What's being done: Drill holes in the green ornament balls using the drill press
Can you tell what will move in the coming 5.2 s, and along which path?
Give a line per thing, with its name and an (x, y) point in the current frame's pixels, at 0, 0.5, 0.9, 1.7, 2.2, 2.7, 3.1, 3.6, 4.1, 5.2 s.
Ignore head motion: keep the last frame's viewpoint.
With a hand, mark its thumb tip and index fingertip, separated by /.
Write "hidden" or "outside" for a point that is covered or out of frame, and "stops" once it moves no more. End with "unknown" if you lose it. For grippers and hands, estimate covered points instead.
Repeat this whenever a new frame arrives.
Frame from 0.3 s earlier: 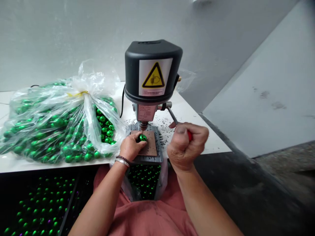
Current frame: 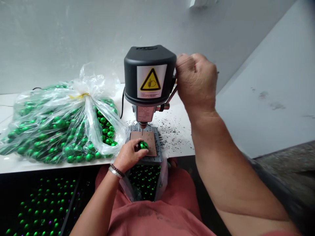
drill press feed lever with red knob: (182, 73) (182, 73) (182, 72) (193, 68) (195, 67) (195, 68) (202, 84) (191, 124) (185, 132) (194, 86)
shiny green ornament ball: hidden hidden hidden (135, 137) (141, 139) (143, 139) (142, 139) (143, 139) (143, 139) hidden
left hand: (147, 150)/(144, 142) (113, 130)/(113, 125) (115, 130)/(113, 127) (138, 140)/(135, 131) (141, 143)/(142, 132) (145, 141)/(143, 134) (145, 142)/(142, 135) (145, 142)/(142, 136) (146, 142)/(142, 138) (127, 130)/(139, 136)
right hand: (184, 52)/(185, 73) (184, 53)/(186, 73) (184, 51)/(183, 72) (184, 46)/(191, 72) (186, 46)/(192, 70) (186, 47)/(192, 70) (194, 68)/(197, 86) (181, 120)/(182, 124) (176, 130)/(176, 129) (193, 67)/(193, 85)

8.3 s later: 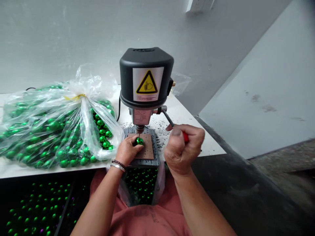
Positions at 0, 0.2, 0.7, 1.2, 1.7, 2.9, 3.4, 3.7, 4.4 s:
drill press feed lever with red knob: (183, 136) (180, 139) (190, 94) (191, 99) (194, 102) (197, 105) (199, 106) (198, 107) (187, 128)
shiny green ornament ball: (139, 142) (140, 141) (140, 161) hidden hidden hidden hidden hidden hidden
shiny green ornament ball: hidden hidden hidden hidden hidden (132, 139) (137, 141) stops
left hand: (141, 146)/(140, 137) (142, 146)/(139, 136) (141, 169)/(144, 156) (113, 145)/(113, 139) (113, 150)/(115, 146) (136, 140)/(132, 135) (139, 144)/(136, 136) (142, 145)/(140, 136) (141, 146)/(139, 137)
right hand: (173, 133)/(173, 132) (173, 136)/(173, 134) (188, 75)/(183, 92) (186, 81)/(182, 95) (187, 89)/(183, 99) (189, 95)/(185, 103) (190, 96)/(186, 105) (189, 99)/(185, 105) (179, 126)/(177, 129)

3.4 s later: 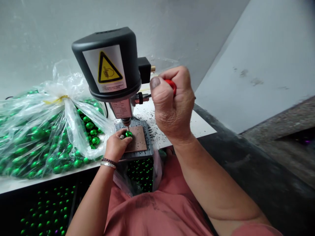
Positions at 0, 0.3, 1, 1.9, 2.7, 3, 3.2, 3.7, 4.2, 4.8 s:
drill press feed lever with red knob: (169, 88) (168, 89) (165, 114) (165, 118) (163, 83) (165, 84) (165, 85) (167, 86) stops
shiny green ornament ball: hidden hidden hidden hidden (121, 147) (123, 143) (123, 141) (126, 137) (127, 135) (130, 135)
left hand: (131, 138)/(127, 131) (133, 139)/(131, 130) (133, 139)/(130, 131) (133, 139)/(131, 132) (121, 139)/(126, 141) (123, 143)/(123, 136) (124, 142)/(123, 135) (131, 141)/(127, 132) (128, 137)/(126, 129) (133, 139)/(131, 130)
right hand: (156, 78)/(158, 89) (156, 81)/(157, 90) (156, 113)/(156, 116) (158, 113)/(155, 115) (157, 64)/(158, 83) (155, 67)/(157, 84) (156, 70)/(157, 86) (156, 73)/(157, 89) stops

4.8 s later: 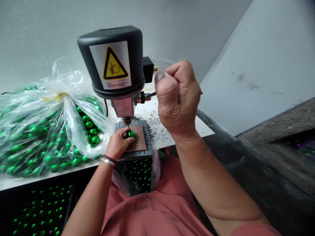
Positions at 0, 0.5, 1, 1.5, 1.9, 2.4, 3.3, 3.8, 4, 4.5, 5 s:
drill press feed lever with red knob: (172, 85) (170, 73) (167, 109) (166, 119) (163, 124) (171, 90) (169, 94) (170, 96) (173, 96) (172, 97) (173, 98)
shiny green ornament ball: hidden hidden hidden hidden hidden hidden hidden (116, 134) (123, 137) (124, 137) (125, 135)
shiny green ornament ball: hidden hidden hidden hidden hidden hidden hidden (108, 153) (118, 153) (117, 153) hidden
left hand: (133, 138)/(131, 129) (134, 139)/(132, 130) (133, 139)/(132, 130) (133, 140)/(131, 130) (133, 139)/(131, 130) (131, 143)/(130, 133) (100, 134)/(101, 130) (115, 135)/(119, 128) (127, 140)/(124, 131) (123, 137)/(123, 130) (129, 137)/(125, 131)
right hand: (162, 73)/(161, 88) (147, 67)/(154, 88) (161, 99)/(150, 82) (158, 114)/(151, 98) (156, 122)/(148, 110) (159, 74)/(147, 75) (159, 81)/(150, 81) (159, 84)/(150, 82) (159, 85)/(150, 84) (160, 89)/(151, 88) (159, 90)/(152, 90)

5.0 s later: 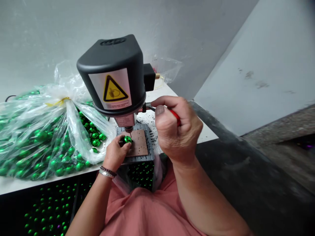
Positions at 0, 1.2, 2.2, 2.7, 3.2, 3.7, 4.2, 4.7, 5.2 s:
drill press feed lever with red knob: (174, 117) (174, 109) (167, 61) (166, 63) (173, 118) (166, 135) (164, 138) (174, 107) (175, 110)
shiny green ornament ball: (127, 140) (127, 139) (132, 140) (133, 139) (132, 139) (132, 140) (132, 140) (128, 159) hidden
left hand: (130, 143)/(127, 137) (130, 142)/(129, 136) (134, 143)/(131, 134) (135, 142)/(132, 140) (136, 143)/(132, 141) (135, 142)/(132, 139) (135, 143)/(132, 140) (132, 165)/(130, 162) (111, 147)/(126, 157)
right hand: (160, 109)/(152, 106) (162, 98)/(152, 102) (155, 44)/(156, 69) (152, 47)/(154, 69) (159, 110)/(152, 106) (157, 131)/(150, 123) (157, 136)/(150, 128) (161, 96)/(153, 91) (160, 99)/(153, 91)

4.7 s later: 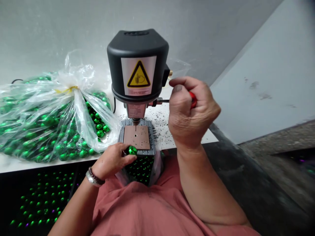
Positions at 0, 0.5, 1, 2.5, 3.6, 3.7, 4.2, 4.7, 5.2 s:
drill press feed lever with red knob: (190, 100) (191, 103) (189, 104) (190, 103) (176, 129) (170, 134) (193, 90) (190, 93) (191, 100)
shiny green ornament ball: hidden (123, 163) (133, 150) (136, 134) (137, 134) (136, 134) (134, 142) hidden hidden
left hand: (136, 156)/(134, 154) (118, 137)/(130, 148) (130, 149)/(134, 146) (139, 138)/(137, 129) (138, 138)/(137, 130) (139, 139)/(137, 130) (136, 148)/(136, 139) (83, 127)/(78, 123) (79, 118)/(73, 112)
right hand: (180, 89)/(172, 84) (179, 91)/(171, 84) (178, 93)/(172, 86) (176, 94)/(171, 87) (166, 126)/(163, 117) (165, 129)/(161, 123) (177, 74)/(168, 74) (176, 84)/(172, 76) (175, 90)/(173, 81)

